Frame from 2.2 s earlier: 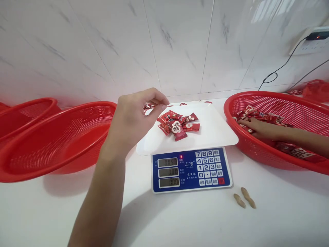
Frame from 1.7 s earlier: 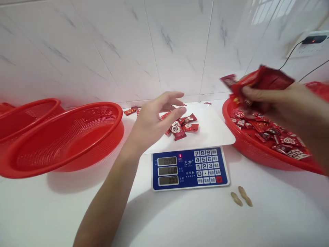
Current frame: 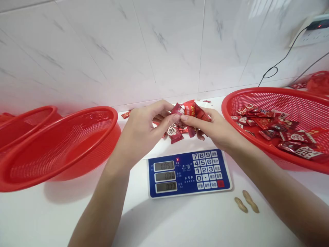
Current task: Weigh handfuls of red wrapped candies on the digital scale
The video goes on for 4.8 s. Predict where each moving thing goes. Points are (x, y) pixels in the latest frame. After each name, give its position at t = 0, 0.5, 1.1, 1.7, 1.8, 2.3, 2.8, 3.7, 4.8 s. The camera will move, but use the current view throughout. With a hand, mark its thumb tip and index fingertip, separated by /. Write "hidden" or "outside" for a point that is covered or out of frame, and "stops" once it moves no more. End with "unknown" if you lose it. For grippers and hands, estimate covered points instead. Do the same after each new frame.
small pile of red wrapped candies: (177, 132) (177, 132) (177, 132) (177, 132) (177, 132) (177, 132) (177, 132) (177, 132) (183, 128)
handful of red wrapped candies: (194, 114) (197, 113) (202, 113) (213, 104) (217, 103) (219, 104) (238, 91) (239, 95) (267, 99)
small orange-red wrapped candy: hidden hidden hidden (197, 111) (200, 133) (200, 133) (199, 134) (222, 86) hidden
left hand: (179, 114)/(181, 117) (174, 114)/(178, 117) (172, 117)/(179, 117) (171, 115)/(169, 113) (171, 115)/(169, 113) (170, 112)/(169, 109) (197, 131)/(206, 125) (221, 97)/(219, 82) (187, 134)/(189, 122)
right hand: (179, 117)/(185, 123) (179, 115)/(183, 119) (184, 114)/(184, 114) (195, 97)/(195, 101) (198, 95)/(201, 99) (196, 99)/(203, 102) (208, 80)/(218, 93) (215, 88)/(219, 108) (252, 105)/(258, 105)

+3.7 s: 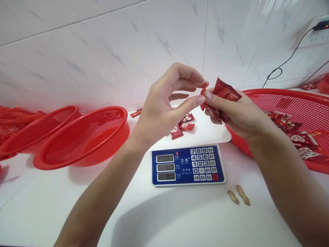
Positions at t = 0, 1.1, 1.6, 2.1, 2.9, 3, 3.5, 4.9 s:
small pile of red wrapped candies: (182, 126) (183, 126) (147, 104) (100, 135) (100, 135) (100, 135) hidden hidden
handful of red wrapped candies: (221, 98) (260, 101) (222, 102) (196, 117) (199, 113) (199, 113) (199, 112) (190, 116)
left hand: (205, 99)/(202, 88) (186, 131)/(189, 121) (154, 106)/(153, 104) unknown
right hand: (200, 92)/(208, 108) (246, 106)/(252, 106) (216, 107)/(223, 105) (180, 113)/(186, 117) (182, 118)/(184, 115) (188, 114)/(188, 108) (183, 116)/(184, 107) (179, 118)/(181, 109)

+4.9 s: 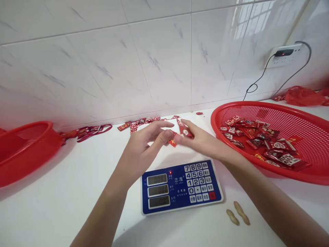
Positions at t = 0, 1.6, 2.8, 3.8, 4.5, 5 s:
handful of red wrapped candies: (182, 130) (166, 140) (166, 140) (166, 140) (166, 140) hidden
handful of red wrapped candies: hidden (256, 141) (187, 132) (189, 130) (180, 134) (175, 137)
left hand: (172, 131)/(175, 131) (159, 133)/(159, 133) (161, 129)/(160, 132) (155, 132)/(160, 126) (185, 144)/(180, 125) (176, 135)/(179, 123)
right hand: (172, 136)/(173, 124) (253, 147)/(249, 141) (176, 122)/(176, 126) (181, 117)/(181, 120) (178, 120)/(178, 122) (173, 129)/(167, 126)

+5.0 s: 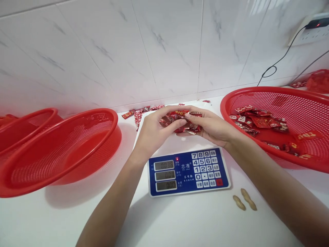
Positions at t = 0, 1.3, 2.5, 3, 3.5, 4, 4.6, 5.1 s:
handful of red wrapped candies: (184, 122) (214, 108) (171, 129) stops
dark red wrapped candy: hidden (154, 139) (154, 139) (154, 139) (158, 133) (169, 116) (189, 115) (172, 114)
left hand: (185, 120)/(188, 108) (163, 122)/(161, 116) (158, 118)/(156, 111) (160, 124)/(158, 115) (161, 132)/(163, 126) (181, 120)/(173, 114) (173, 114)/(171, 113) (178, 120)/(178, 118)
right hand: (181, 115)/(175, 111) (201, 102)/(194, 95) (184, 115)/(184, 85) (192, 106)/(189, 85) (193, 106)/(189, 88) (177, 123)/(177, 113) (189, 114)/(189, 113) (178, 122)/(177, 120)

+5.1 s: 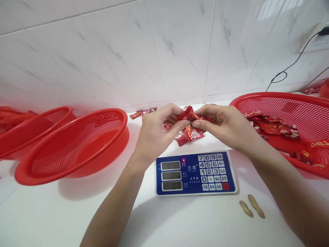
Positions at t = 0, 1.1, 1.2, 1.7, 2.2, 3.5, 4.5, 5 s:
handful of red wrapped candies: (188, 134) (188, 134) (188, 134) (188, 134) (188, 134) (188, 134) (184, 128) (182, 127)
dark red wrapped candy: hidden (165, 129) (157, 120) (184, 113) (188, 116) (278, 107) hidden hidden
left hand: (189, 121)/(189, 120) (171, 131)/(172, 131) (165, 122)/(164, 121) (179, 116)/(181, 115) (182, 120)/(188, 119) (185, 124)/(177, 104) (183, 125)/(185, 121) (181, 125)/(187, 115)
right hand: (189, 124)/(187, 122) (198, 123)/(190, 120) (197, 125)/(189, 120) (191, 125)/(188, 108) (195, 120)/(190, 113) (263, 112)/(271, 111) (225, 123)/(222, 112) (205, 135)/(200, 130)

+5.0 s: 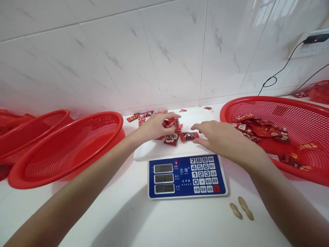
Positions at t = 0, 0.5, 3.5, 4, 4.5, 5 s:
handful of red wrapped candies: (174, 130) (179, 135) (91, 143) stops
handful of red candy packets: hidden hidden hidden hidden (257, 87) (194, 129)
maroon wrapped candy: hidden hidden hidden hidden (240, 83) (176, 124)
left hand: (173, 128)/(180, 119) (181, 142)/(186, 130) (110, 101)/(112, 95) (121, 104)/(122, 99) (137, 104)/(140, 103) (176, 121)/(177, 123)

